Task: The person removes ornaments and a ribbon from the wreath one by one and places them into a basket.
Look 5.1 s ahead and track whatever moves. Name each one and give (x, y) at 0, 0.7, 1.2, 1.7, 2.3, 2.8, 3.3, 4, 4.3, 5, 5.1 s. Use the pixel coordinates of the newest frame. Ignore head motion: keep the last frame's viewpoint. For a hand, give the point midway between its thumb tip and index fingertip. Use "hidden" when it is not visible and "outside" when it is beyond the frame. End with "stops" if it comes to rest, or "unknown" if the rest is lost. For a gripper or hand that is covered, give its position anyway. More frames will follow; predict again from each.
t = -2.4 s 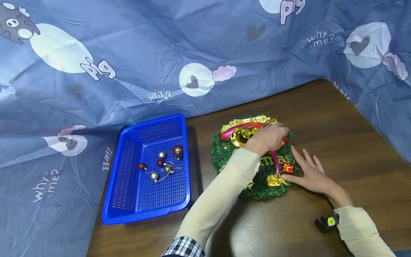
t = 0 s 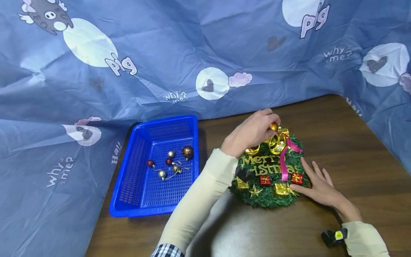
orange-gold ball ornament: (274, 127) (201, 117) (173, 127) hidden hidden (178, 147) stops
pink satin ribbon: (290, 143) (290, 143) (290, 143) (290, 143) (290, 143) (290, 143) (306, 136) (300, 133) (300, 130) (297, 126) (294, 126)
left hand: (272, 128) (204, 118) (175, 127) (179, 144) (190, 127) (250, 129) (250, 135) (250, 131) (250, 128) (258, 122) (257, 121)

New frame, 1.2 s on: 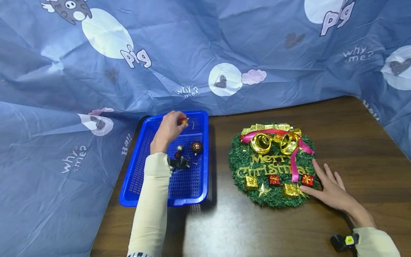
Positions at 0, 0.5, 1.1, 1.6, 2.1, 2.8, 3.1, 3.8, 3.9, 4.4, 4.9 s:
orange-gold ball ornament: (184, 122) hidden hidden (188, 142) stops
pink satin ribbon: (300, 142) (300, 142) (300, 142) (300, 142) (331, 137) (324, 133) (326, 130) (331, 125) (328, 125) (336, 120) (355, 111)
left hand: (186, 123) (188, 140) (201, 123) (261, 128) (261, 133) (261, 130) (262, 127) (271, 121) (270, 120) (273, 115) (270, 106)

